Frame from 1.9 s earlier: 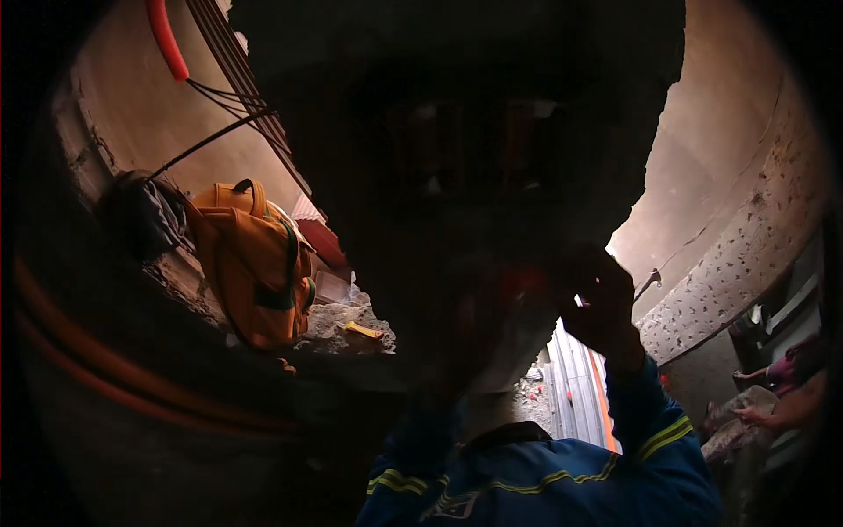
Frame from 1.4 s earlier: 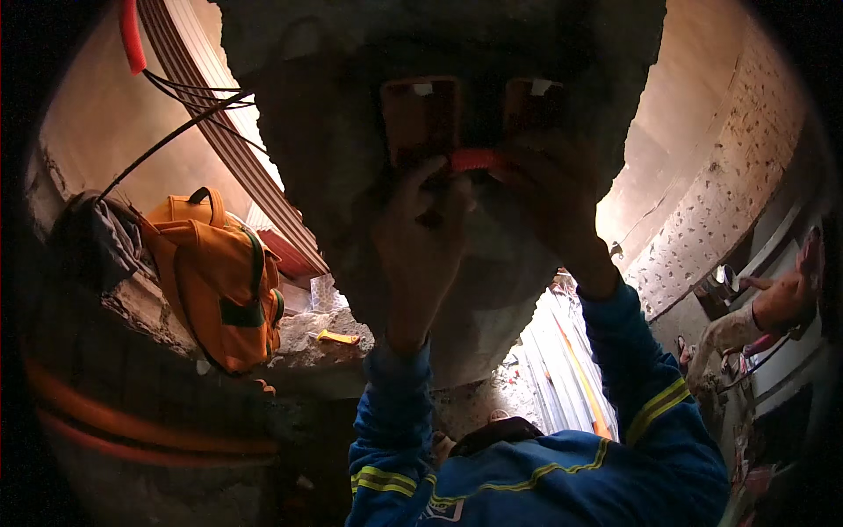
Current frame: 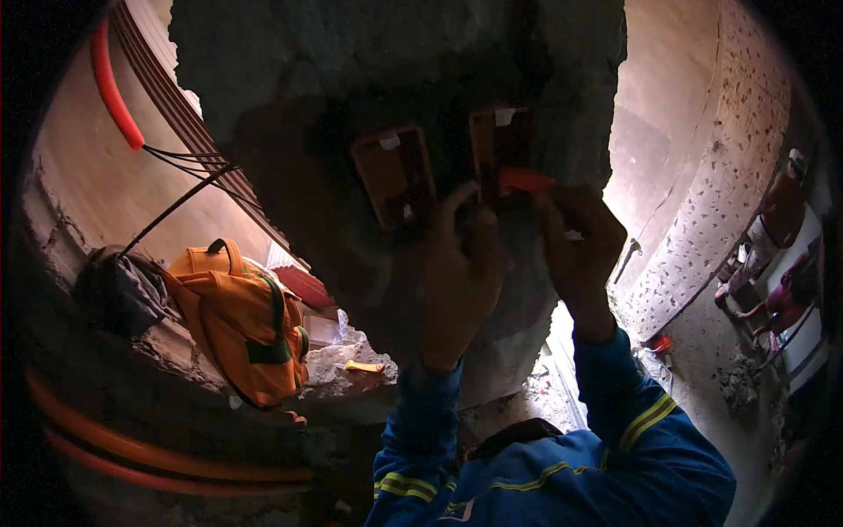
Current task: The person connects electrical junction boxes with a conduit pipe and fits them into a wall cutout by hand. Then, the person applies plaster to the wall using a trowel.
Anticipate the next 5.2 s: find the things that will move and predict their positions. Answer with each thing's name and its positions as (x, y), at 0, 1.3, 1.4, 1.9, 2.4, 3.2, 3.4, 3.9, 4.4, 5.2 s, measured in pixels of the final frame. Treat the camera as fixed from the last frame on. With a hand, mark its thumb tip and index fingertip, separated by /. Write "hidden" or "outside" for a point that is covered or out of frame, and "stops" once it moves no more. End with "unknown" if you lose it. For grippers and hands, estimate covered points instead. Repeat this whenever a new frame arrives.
short orange corrugated conduit piece: (526, 179) (503, 173) (502, 173) (500, 171) hidden hidden hidden hidden hidden hidden
left hand: (488, 212)/(472, 190) (503, 207)/(472, 170) (501, 208)/(472, 170) (500, 208)/(475, 171) (504, 213)/(461, 181) (527, 194)/(484, 158) (517, 197)/(480, 166) (525, 199)/(505, 156) (523, 201)/(484, 173) (516, 216)/(485, 170)
right hand: (538, 198)/(547, 190) (520, 181)/(514, 178) (519, 184)/(511, 179) (517, 178)/(514, 178) (526, 204)/(529, 188) (529, 169)/(526, 152) (517, 180)/(513, 160) (520, 175)/(507, 153) (529, 184)/(513, 167) (545, 171)/(526, 153)

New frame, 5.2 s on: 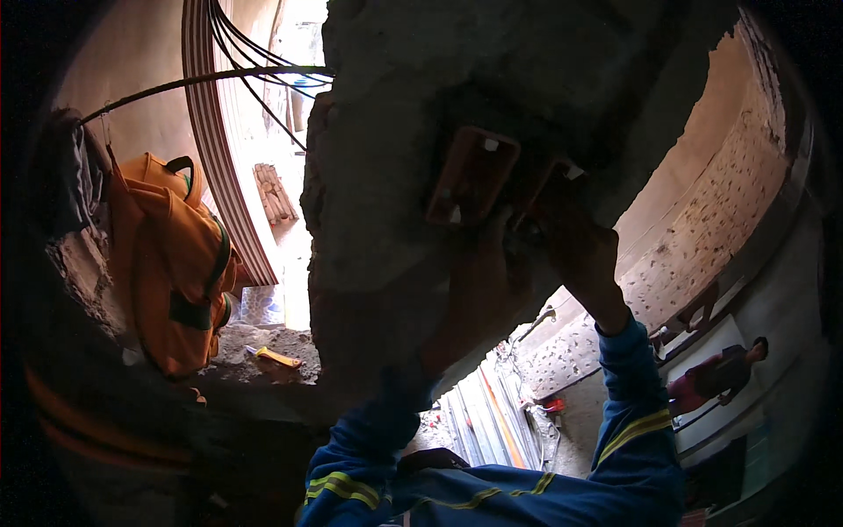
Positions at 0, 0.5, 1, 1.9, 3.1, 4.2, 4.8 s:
short orange corrugated conduit piece: hidden hidden hidden hidden hidden (520, 293) (543, 281)
left hand: (517, 254)/(507, 205) (534, 267)/(515, 209) (511, 247)/(500, 198) (517, 282)/(503, 208) (528, 289)/(510, 224) (516, 306)/(519, 259) (509, 285)/(502, 235)
right hand: (545, 224)/(541, 204) (541, 229)/(538, 209) (533, 225)/(531, 199) (562, 249)/(547, 218) (564, 254)/(548, 229) (538, 307)/(544, 289) (548, 292)/(558, 273)

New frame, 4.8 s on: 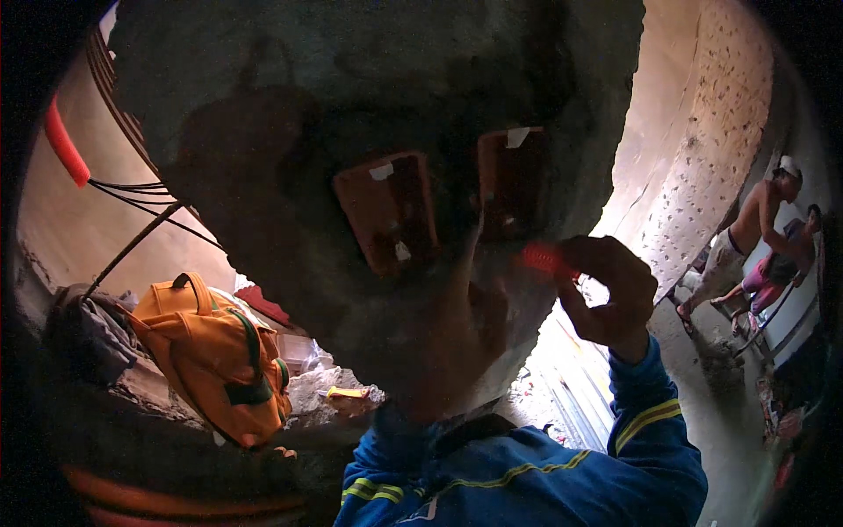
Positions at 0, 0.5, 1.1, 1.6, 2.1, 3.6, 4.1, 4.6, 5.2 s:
short orange corrugated conduit piece: (549, 262) (510, 211) (503, 201) (502, 199) (508, 196) hidden hidden hidden hidden
left hand: (508, 285)/(481, 230) (472, 275)/(442, 214) (501, 272)/(465, 203) (505, 267)/(464, 203) (500, 263)/(463, 195) (525, 284)/(476, 211) (520, 278)/(473, 202) (522, 284)/(482, 213) (502, 273)/(462, 213)
right hand: (561, 271)/(563, 250) (535, 225)/(534, 207) (529, 214)/(502, 182) (533, 234)/(523, 202) (531, 213)/(510, 191) (547, 211)/(511, 183) (543, 194)/(504, 177) (543, 190)/(509, 175) (542, 196)/(504, 180)

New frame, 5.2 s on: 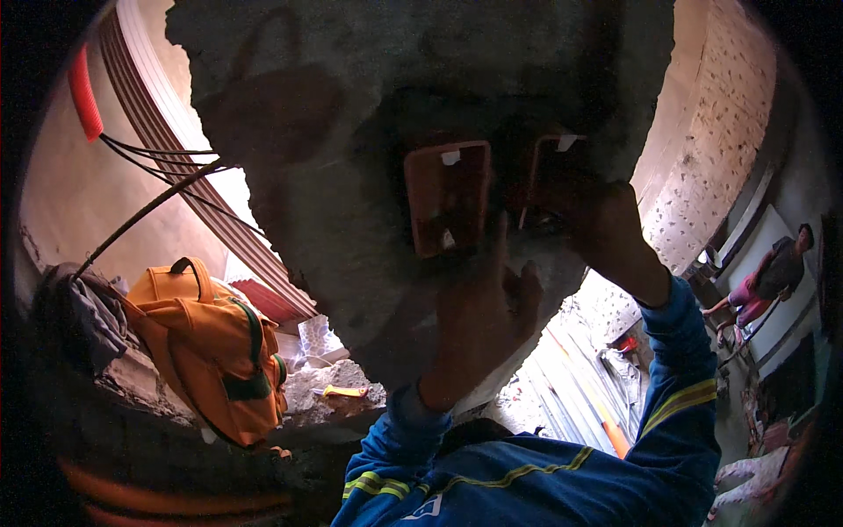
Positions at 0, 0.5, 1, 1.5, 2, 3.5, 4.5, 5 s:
left hand: (530, 268)/(498, 209) (513, 221)/(492, 203) (510, 209)/(498, 207) (508, 207)/(502, 219) (507, 203)/(503, 215) (501, 209)/(497, 214) (494, 229)/(475, 210) (494, 210)/(486, 208)
right hand: (563, 201)/(532, 182) (559, 196)/(533, 180) (548, 195)/(527, 175) (545, 197)/(528, 177) (546, 198)/(532, 179) (539, 207)/(523, 183) (538, 212)/(521, 185) (538, 233)/(532, 197)

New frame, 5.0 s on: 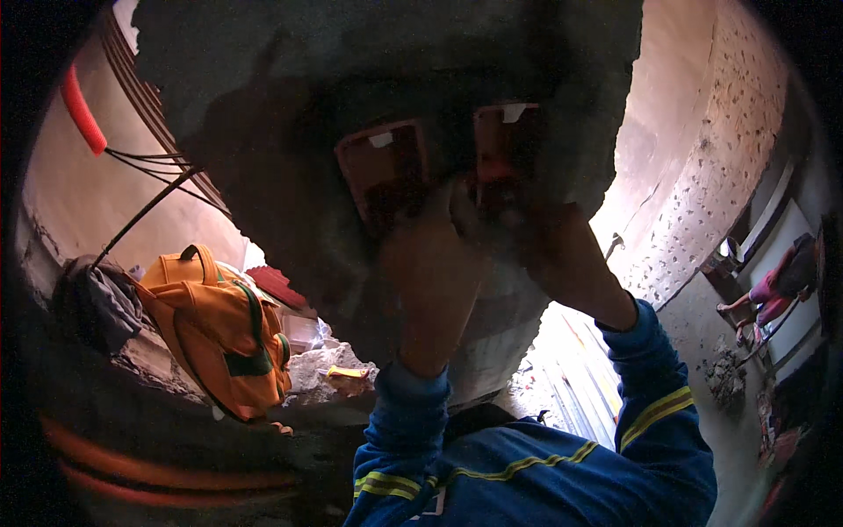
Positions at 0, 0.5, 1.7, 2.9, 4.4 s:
short orange corrugated conduit piece: (489, 173) (477, 175) (491, 176) (454, 169) hidden
left hand: (461, 191)/(456, 189) (453, 190)/(449, 192) (462, 217)/(460, 185) (421, 189)/(418, 183) (433, 203)/(431, 202)
right hand: (515, 213)/(507, 176) (513, 216)/(497, 188) (524, 181)/(500, 159) (480, 208)/(480, 195) (496, 172)/(482, 142)

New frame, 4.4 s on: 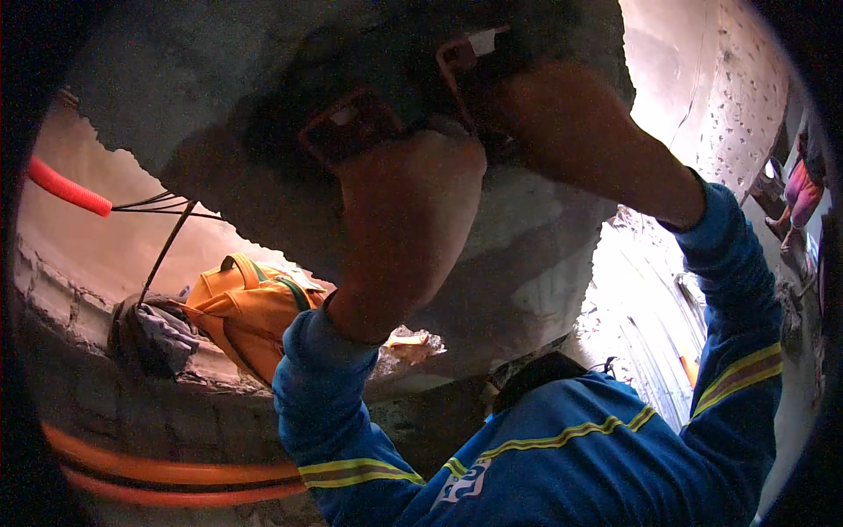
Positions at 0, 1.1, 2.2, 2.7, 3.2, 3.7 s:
short orange corrugated conduit piece: hidden (472, 123) hidden (435, 142) (460, 131) (467, 132)
left hand: (441, 162)/(437, 160) (477, 186)/(437, 150) (431, 206)/(412, 188) (451, 166)/(430, 150) (469, 168)/(457, 160) (480, 176)/(445, 153)
right hand: (501, 113)/(476, 85) (538, 159)/(512, 121) (421, 135)/(420, 117) (487, 146)/(484, 119) (509, 132)/(496, 108) (511, 126)/(490, 102)

